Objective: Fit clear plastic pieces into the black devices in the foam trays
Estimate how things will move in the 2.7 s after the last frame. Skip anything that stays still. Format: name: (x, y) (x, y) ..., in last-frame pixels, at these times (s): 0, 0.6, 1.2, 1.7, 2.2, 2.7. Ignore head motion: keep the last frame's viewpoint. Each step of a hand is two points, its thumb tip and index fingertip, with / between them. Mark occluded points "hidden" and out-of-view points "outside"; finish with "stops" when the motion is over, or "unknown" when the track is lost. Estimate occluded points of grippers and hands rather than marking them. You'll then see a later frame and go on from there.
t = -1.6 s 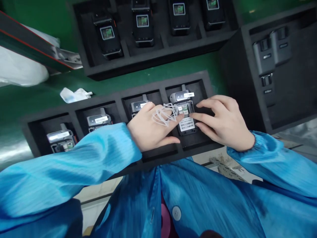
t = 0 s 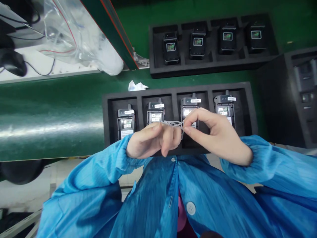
bunch of clear plastic frames: (171, 126) (163, 118) (171, 123) (173, 121) (173, 119) (174, 116)
clear plastic frame: hidden (186, 126) (189, 112) stops
left hand: (166, 123)/(161, 155) (170, 116)/(174, 110) (183, 141)/(187, 123) (184, 142)/(187, 118) stops
right hand: (186, 128)/(188, 130) (197, 124)/(200, 124) (197, 109)/(198, 110) (199, 109)/(199, 109) (203, 113)/(201, 108) (202, 123)/(198, 117)

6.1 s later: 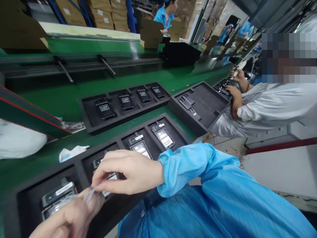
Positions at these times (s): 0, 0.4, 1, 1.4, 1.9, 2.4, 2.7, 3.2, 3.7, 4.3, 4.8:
bunch of clear plastic frames: hidden hidden (77, 197) (71, 200) (62, 206) (14, 225) (5, 213) (83, 192) (84, 195) (85, 195) (81, 193)
clear plastic frame: hidden hidden (92, 185) (83, 190) (80, 197) (95, 192) (98, 177) (103, 174) stops
right hand: (94, 191)/(99, 187) (95, 187)/(91, 186) (97, 179)/(95, 171) (97, 184)/(79, 185) (102, 194)/(74, 205) (111, 191)/(93, 193) (106, 172)/(101, 171) (110, 167)/(105, 168) (116, 168)/(107, 165) (124, 174)/(114, 175) (124, 170)/(110, 168)

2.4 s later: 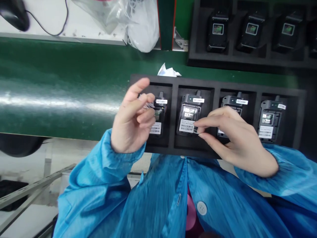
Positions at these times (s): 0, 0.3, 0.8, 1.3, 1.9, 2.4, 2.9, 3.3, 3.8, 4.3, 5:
bunch of clear plastic frames: (148, 104) (148, 89) (169, 113) (169, 116) (170, 116) (169, 113) (169, 108) (160, 113) (147, 121) (127, 122) (126, 121)
clear plastic frame: (194, 126) (191, 113) (189, 113) (189, 113) (189, 114) (189, 113) (189, 113) (189, 113) hidden hidden hidden
clear plastic frame: hidden hidden hidden hidden hidden hidden hidden hidden (160, 132) (142, 136) (154, 116)
left hand: (150, 98)/(150, 83) (164, 113)/(171, 112) (179, 131)/(185, 115) (180, 133)/(187, 117) (180, 132)/(184, 116) (184, 136)/(186, 111) (183, 132)/(185, 109) (163, 132)/(164, 142) (131, 128)/(136, 150) (113, 112)/(134, 112) (144, 135)/(150, 120)
right hand: (205, 136)/(198, 126) (199, 113)/(198, 108) (200, 109)/(195, 107) (205, 115)/(200, 106) (205, 127)/(196, 120) (207, 123)/(197, 110) (207, 124)/(198, 113) (202, 125)/(194, 119) (173, 131)/(172, 127) (157, 131)/(156, 132) (160, 111)/(165, 112)

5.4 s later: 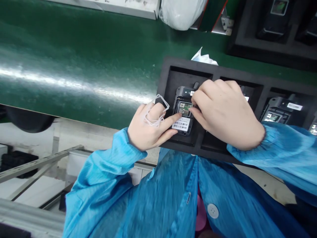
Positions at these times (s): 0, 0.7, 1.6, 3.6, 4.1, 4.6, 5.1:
bunch of clear plastic frames: (156, 111) (159, 102) (161, 110) hidden hidden hidden hidden
black foam tray with four devices: (256, 122) (256, 122) (256, 122) (222, 110) outside outside outside
clear plastic frame: (185, 110) (185, 109) (186, 108) (192, 108) hidden hidden hidden
left hand: (176, 132)/(181, 113) (184, 129)/(181, 104) (180, 132)/(183, 113) unknown
right hand: (194, 105)/(197, 104) (205, 117)/(198, 108) (207, 123)/(194, 114) outside unknown

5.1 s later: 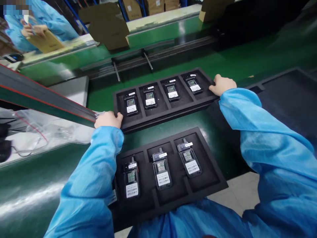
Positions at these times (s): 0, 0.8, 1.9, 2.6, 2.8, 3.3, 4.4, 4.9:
bunch of clear plastic frames: hidden hidden (93, 180) (128, 213) (133, 205) (142, 201) (175, 165) (175, 163)
clear plastic frame: hidden hidden hidden hidden (136, 209) (149, 213) (188, 156) (187, 156)
left hand: (121, 114)/(116, 119) (117, 123)/(116, 128) (100, 187)/(112, 184) (100, 214)/(114, 234) (104, 203)/(123, 220) (129, 190)/(148, 179) (187, 178)/(187, 162) (190, 180)/(185, 160)
right hand: (210, 86)/(218, 83) (191, 86)/(184, 83) (185, 83)/(177, 79) (143, 225)/(144, 217) (141, 216)/(141, 219) (158, 217)/(153, 222) (192, 151)/(193, 152) (191, 152)/(192, 152)

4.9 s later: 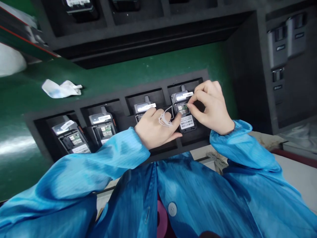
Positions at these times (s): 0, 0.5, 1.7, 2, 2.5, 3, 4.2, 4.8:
bunch of clear plastic frames: (166, 118) (164, 118) (164, 112) (165, 119) (165, 117) (129, 162) (68, 179) (79, 174)
black foam tray with four devices: (159, 6) (159, 6) (159, 6) (159, 6) (159, 6) (159, 6) outside hidden
black foam tray with four devices: (161, 46) (161, 46) (161, 46) (161, 46) (161, 46) (161, 46) outside hidden
clear plastic frame: (183, 109) (183, 109) (184, 109) (184, 108) (183, 108) hidden (164, 124) (164, 124)
left hand: (182, 135)/(179, 115) (181, 135)/(180, 115) (183, 133)/(178, 109) (180, 136)/(179, 116) (180, 135)/(180, 116) (150, 210)/(160, 199) (69, 213)/(100, 202) (57, 193)/(89, 198)
right hand: (190, 104)/(191, 105) (192, 106)/(194, 101) (198, 114)/(190, 105) (199, 119)/(190, 116) (199, 111)/(189, 104) (171, 143)/(163, 138) (153, 10)/(167, 9) (118, 162)/(109, 152)

